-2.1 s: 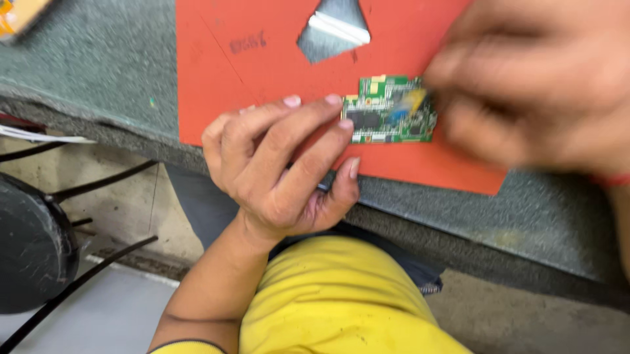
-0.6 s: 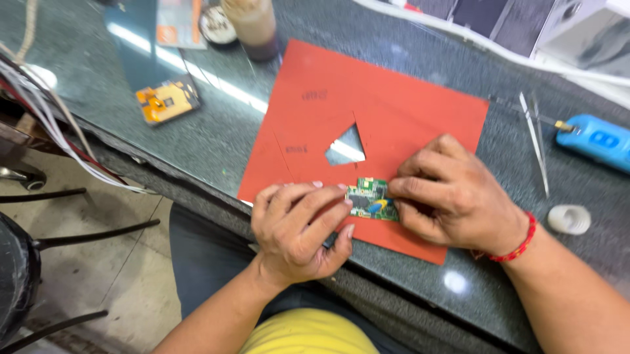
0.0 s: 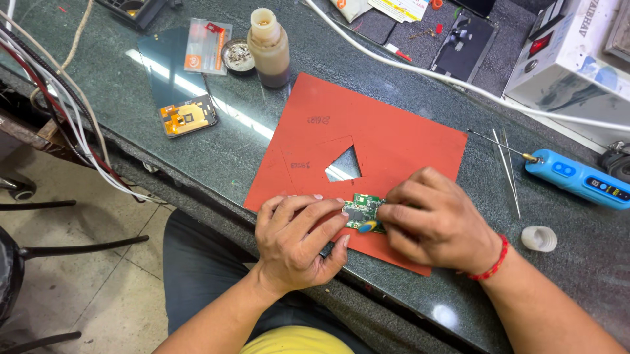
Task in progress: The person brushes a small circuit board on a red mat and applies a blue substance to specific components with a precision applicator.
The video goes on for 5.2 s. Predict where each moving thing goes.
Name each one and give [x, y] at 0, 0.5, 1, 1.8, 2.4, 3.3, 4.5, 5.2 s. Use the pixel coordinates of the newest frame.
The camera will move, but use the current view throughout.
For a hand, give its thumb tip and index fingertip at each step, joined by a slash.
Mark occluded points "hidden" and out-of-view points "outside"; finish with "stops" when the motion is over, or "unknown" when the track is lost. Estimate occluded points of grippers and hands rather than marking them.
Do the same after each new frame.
small green circuit board: [366, 213] [376, 216] [388, 213] [378, 217] [373, 217] [371, 216] [367, 223] [368, 222]
blue and yellow toothbrush: [373, 225] [389, 203] [415, 183] [390, 208] [376, 216] [385, 214] [378, 222] [381, 221]
left hand: [347, 235]/[344, 215] [355, 239]/[350, 220] [363, 233]/[357, 222] [358, 240]/[353, 221] [353, 237]/[349, 217] [352, 237]/[348, 217] [352, 246]/[340, 226] [345, 250]/[301, 202]
right hand: [391, 224]/[382, 213] [408, 214]/[399, 197] [428, 178]/[427, 170] [418, 219]/[392, 209] [409, 218]/[383, 210] [399, 221]/[400, 213] [391, 224]/[391, 218] [391, 223]/[392, 217]

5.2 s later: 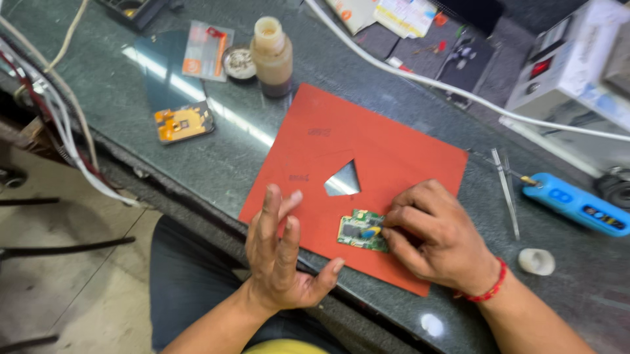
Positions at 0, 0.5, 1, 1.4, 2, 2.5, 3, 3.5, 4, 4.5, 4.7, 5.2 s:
blue and yellow toothbrush: [375, 231] [384, 210] [401, 213] [372, 231] [386, 213] [397, 208] [395, 209] [388, 209] [399, 212] [390, 219] [401, 205] [397, 210]
left hand: [339, 260]/[297, 209] [345, 248]/[337, 218] [347, 247]/[340, 217] [348, 245]/[342, 215] [350, 249]/[342, 219] [351, 249]/[343, 219] [350, 249]/[343, 219] [350, 244]/[342, 216] [352, 247]/[344, 216] [350, 248]/[342, 218] [340, 293]/[320, 206] [240, 343]/[216, 204]
right hand: [386, 233]/[387, 227] [394, 224]/[391, 223] [410, 223]/[411, 219] [389, 234]/[390, 230] [394, 222]/[398, 218] [406, 214]/[412, 211] [400, 224]/[402, 218] [396, 220]/[395, 212] [405, 223]/[402, 211] [400, 234]/[398, 225] [417, 210]/[416, 200] [410, 211]/[408, 200]

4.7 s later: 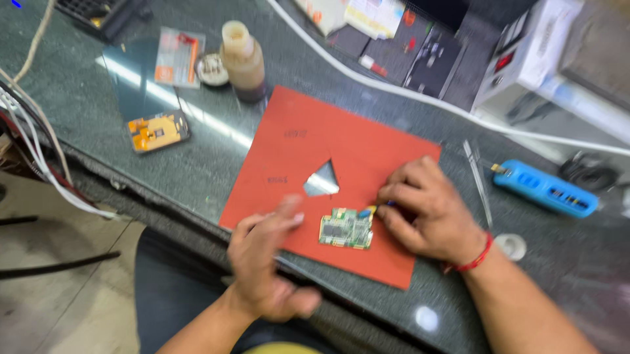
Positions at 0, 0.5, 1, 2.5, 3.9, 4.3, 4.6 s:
small green circuit board: [345, 229] [345, 229] [339, 231] [331, 233] [340, 234] stops
blue and yellow toothbrush: [371, 210] [369, 215] [340, 247] [324, 247] [346, 234] [330, 238] [338, 237]
left hand: [315, 301]/[291, 218] outside/[186, 226] [336, 266]/[324, 238] [326, 270]/[316, 259] [327, 269]/[318, 251] stops
right hand: [387, 213]/[385, 204] [380, 215]/[378, 205] [355, 246]/[351, 235] [348, 241]/[341, 231] [355, 236]/[350, 226] [348, 241]/[342, 229] [353, 241]/[349, 230]

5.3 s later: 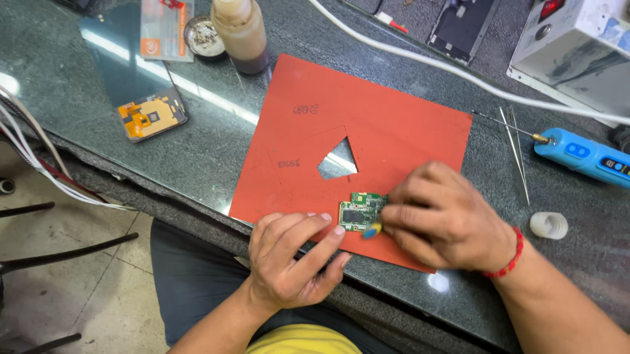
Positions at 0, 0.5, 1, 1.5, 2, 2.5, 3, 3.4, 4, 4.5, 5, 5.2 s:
small green circuit board: [362, 213] [360, 211] [364, 212] [367, 216] [367, 214] [366, 218] [364, 228] [360, 231] [359, 227] [368, 225] [373, 225] [374, 224]
blue and yellow toothbrush: [375, 228] [365, 221] [381, 223] [398, 206] [403, 203] [384, 199] [377, 212] [363, 223] [357, 214] [366, 215] [374, 196] [376, 199]
left hand: [345, 253]/[339, 230] [349, 248]/[341, 229] [348, 250]/[341, 227] [349, 254]/[340, 231] [349, 252]/[340, 231] [347, 255]/[340, 234] [341, 297]/[322, 232] [351, 260]/[345, 236] [346, 264]/[337, 241] [347, 261]/[340, 236] stops
right hand: [399, 220]/[393, 207] [393, 208]/[386, 201] [399, 226]/[391, 212] [407, 219]/[404, 212] [412, 217]/[411, 209] [398, 204]/[399, 196] [393, 213]/[392, 206] [379, 218]/[379, 212] [377, 204]/[379, 200] [387, 211]/[384, 207] [390, 205]/[387, 197] [389, 205]/[388, 197]

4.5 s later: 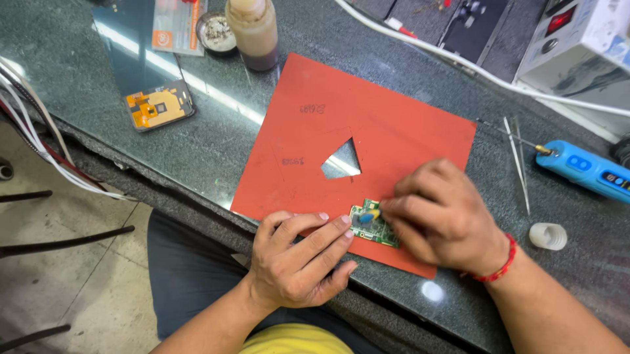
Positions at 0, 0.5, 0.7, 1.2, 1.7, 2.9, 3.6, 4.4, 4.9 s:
blue and yellow toothbrush: [373, 213] [382, 195] [384, 198] [381, 216] [381, 233] [390, 224] [378, 230] [376, 212] [366, 221]
right hand: [393, 211]/[392, 207] [397, 205]/[395, 197] [396, 205]/[396, 197] [404, 207]/[401, 203] [409, 229]/[405, 221] [411, 221]/[412, 216] [396, 228]/[399, 223] [392, 216]/[389, 210] [393, 218]/[384, 211]

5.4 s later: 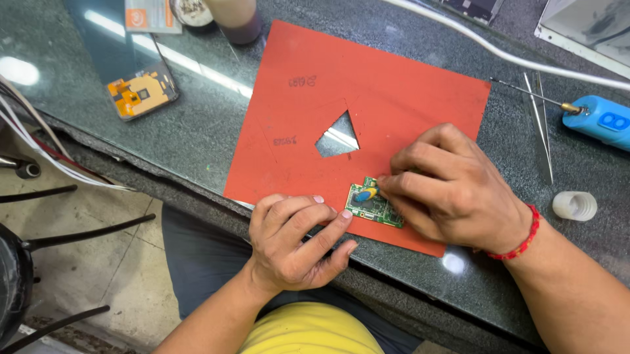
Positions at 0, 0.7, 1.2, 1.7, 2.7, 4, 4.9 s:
small green circuit board: [375, 204] [377, 204] [381, 203] [380, 211] [363, 199] stops
blue and yellow toothbrush: [371, 193] [373, 192] [395, 171] [409, 140] [376, 180] [395, 191] [384, 187]
left hand: [353, 240]/[346, 215] [355, 241]/[348, 218] [355, 242]/[349, 216] [357, 236]/[361, 196] [339, 225]/[336, 209] stops
right hand: [389, 196]/[385, 186] [386, 201]/[390, 191] [407, 181]/[409, 172] [414, 146]/[422, 136] [411, 174]/[392, 167] [409, 202]/[397, 189] [404, 205]/[395, 197]

